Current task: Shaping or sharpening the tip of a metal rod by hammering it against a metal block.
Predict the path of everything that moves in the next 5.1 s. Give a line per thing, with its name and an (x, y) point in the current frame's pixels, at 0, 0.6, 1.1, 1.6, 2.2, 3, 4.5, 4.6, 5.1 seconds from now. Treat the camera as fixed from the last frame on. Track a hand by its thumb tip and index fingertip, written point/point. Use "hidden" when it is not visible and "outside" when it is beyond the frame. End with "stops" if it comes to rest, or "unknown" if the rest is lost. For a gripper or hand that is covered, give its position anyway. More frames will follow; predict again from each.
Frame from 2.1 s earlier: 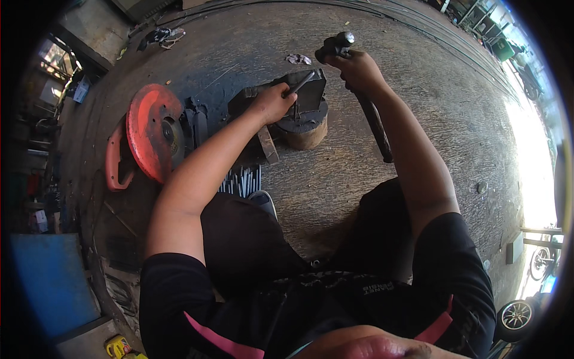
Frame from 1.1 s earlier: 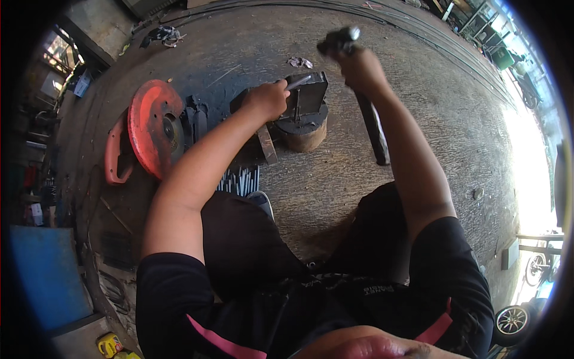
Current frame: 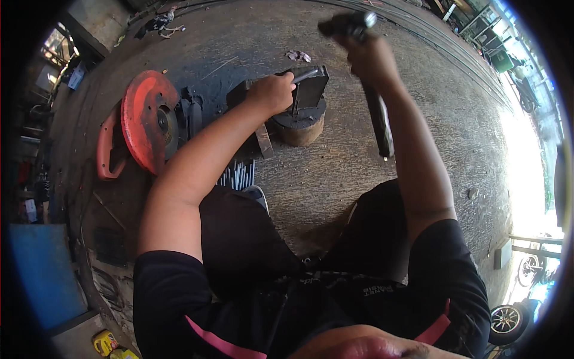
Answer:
ball-peen hammer: (369, 85) (376, 84) (352, 102) (346, 102) (347, 102) (348, 100) (369, 73) (368, 56) (371, 77)
dark metal rod: (292, 80) (295, 82) (290, 82) (277, 82) (276, 78) (280, 78) (291, 76) stops
left hand: (293, 87)/(288, 83) (294, 87)/(287, 86) (289, 85)/(281, 85) (282, 82)/(274, 82) (279, 82)/(273, 84) (281, 82)/(275, 80) (287, 82)/(286, 79) (285, 83)/(284, 80) (283, 84)/(286, 80)
right hand: (336, 36)/(346, 42) (344, 36)/(353, 42) (317, 69)/(329, 71) (319, 71)/(329, 75) (324, 70)/(335, 78) (322, 65)/(331, 71) (338, 23)/(349, 33) outside/(360, 17) (350, 26)/(354, 37)

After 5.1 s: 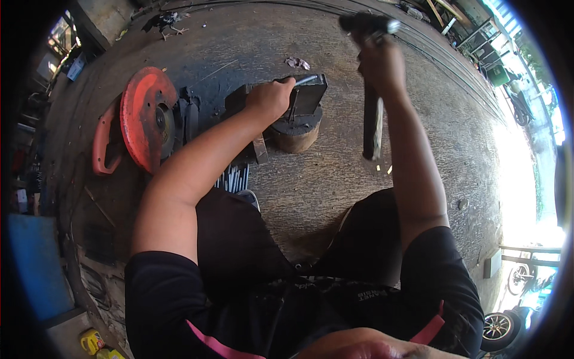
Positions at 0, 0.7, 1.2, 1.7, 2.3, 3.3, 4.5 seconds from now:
ball-peen hammer: (371, 88) (372, 61) (367, 73) (362, 89) (356, 87) (346, 109) (350, 104)
left hand: (283, 90)/(286, 86) (284, 89)/(285, 87) (280, 87)/(282, 84) (282, 90)/(281, 86) (283, 92)/(280, 87) (290, 95)/(281, 99) (292, 93)/(281, 101)
right hand: (355, 37)/(358, 48) (377, 8)/(373, 31) (355, 16)/(361, 32) (336, 29)/(346, 42) (333, 33)/(341, 44) (317, 70)/(329, 77) (312, 63)/(325, 70)

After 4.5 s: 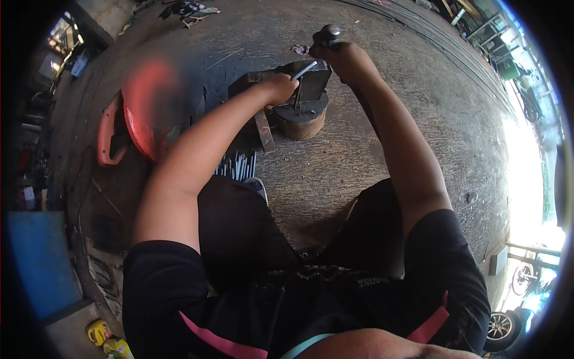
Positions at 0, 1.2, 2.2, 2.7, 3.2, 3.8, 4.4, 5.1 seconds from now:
ball-peen hammer: (356, 91) (358, 99) (335, 61) (332, 60) (333, 59) (332, 59) stops
dark metal rod: (294, 78) (297, 74) (329, 119) (337, 119) (339, 120) (332, 112) (323, 106) (304, 80)
left hand: (296, 80)/(286, 89) (298, 75)/(296, 83) (342, 86)/(331, 86) (342, 92)/(341, 95) (345, 92)/(349, 101) (331, 80)/(352, 94) (320, 69)/(349, 79) (307, 81)/(299, 81)
right hand: (316, 49)/(329, 57) (329, 66)/(339, 70) (322, 67)/(334, 69) stops

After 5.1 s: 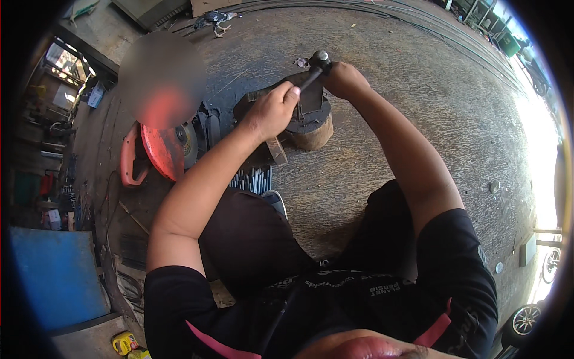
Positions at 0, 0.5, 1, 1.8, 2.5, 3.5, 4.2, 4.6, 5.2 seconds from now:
ball-peen hammer: (323, 66) (352, 100) (353, 100) (354, 98) (354, 71) (363, 94) (364, 52) (364, 88) (361, 84)
dark metal rod: (297, 92) (289, 99) (283, 83) (292, 85) (289, 85) (295, 83) (292, 83) stops
left hand: (299, 92)/(294, 93) (290, 104)/(290, 107) (283, 83)/(275, 90) (291, 87)/(285, 92) (289, 85)/(285, 90) (294, 87)/(290, 91) (289, 87)/(285, 91) stops
right hand: (319, 76)/(332, 76) (319, 76)/(331, 75) (321, 75)/(333, 77) (317, 65)/(331, 71) (327, 21)/(339, 36) (326, 53)/(336, 58) outside/(349, 15) (325, 46)/(336, 54) (327, 41)/(335, 48)

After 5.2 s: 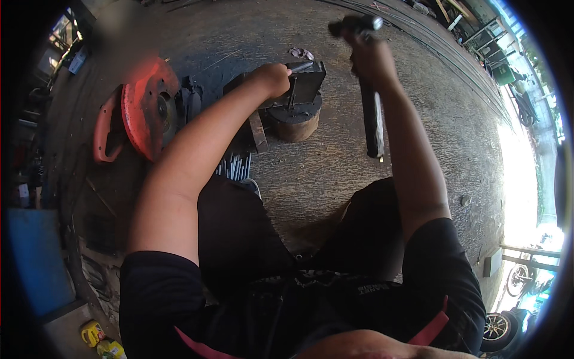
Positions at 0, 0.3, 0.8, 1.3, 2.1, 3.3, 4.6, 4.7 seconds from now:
ball-peen hammer: (367, 87) (358, 79) (367, 61) (375, 65) (354, 103) (351, 99) (343, 105) (342, 105)
dark metal rod: (290, 69) (296, 72) (293, 71) (292, 73) (287, 70) (279, 70) (291, 100) (303, 102)
left hand: (288, 72)/(280, 77) (291, 73)/(283, 81) (290, 69)/(277, 84) (291, 74)/(282, 79) (288, 76)/(279, 76) (279, 75)/(271, 75) (295, 80)/(298, 92) (308, 80)/(312, 80)
right hand: (343, 37)/(348, 46) (337, 37)/(345, 46) (355, 12)/(355, 30) (361, 6)/(361, 21) (321, 59)/(332, 68) (329, 54)/(338, 68) (319, 68)/(330, 76) (317, 67)/(328, 74)

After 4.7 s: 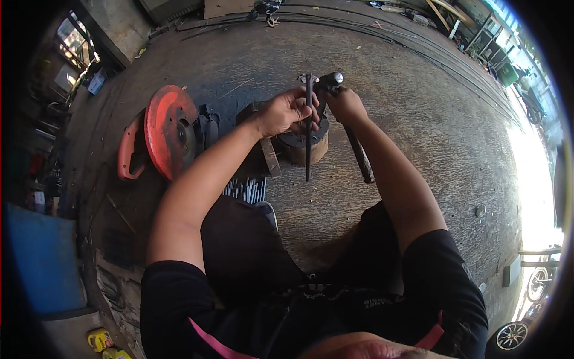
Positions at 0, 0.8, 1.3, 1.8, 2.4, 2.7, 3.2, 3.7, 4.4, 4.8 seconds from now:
dark metal rod: (309, 126) (312, 119) (309, 117) (311, 115) (307, 120) (307, 117) (307, 117) (303, 113) (272, 98) (291, 101)
left hand: (311, 105)/(315, 105) (310, 94)/(321, 96) (306, 88)/(325, 91) (308, 87)/(331, 84) (309, 93)/(319, 86) (310, 94)/(312, 82) (308, 89)/(319, 81) (302, 77)/(321, 78) (276, 65)/(289, 66) (292, 97)/(294, 101)

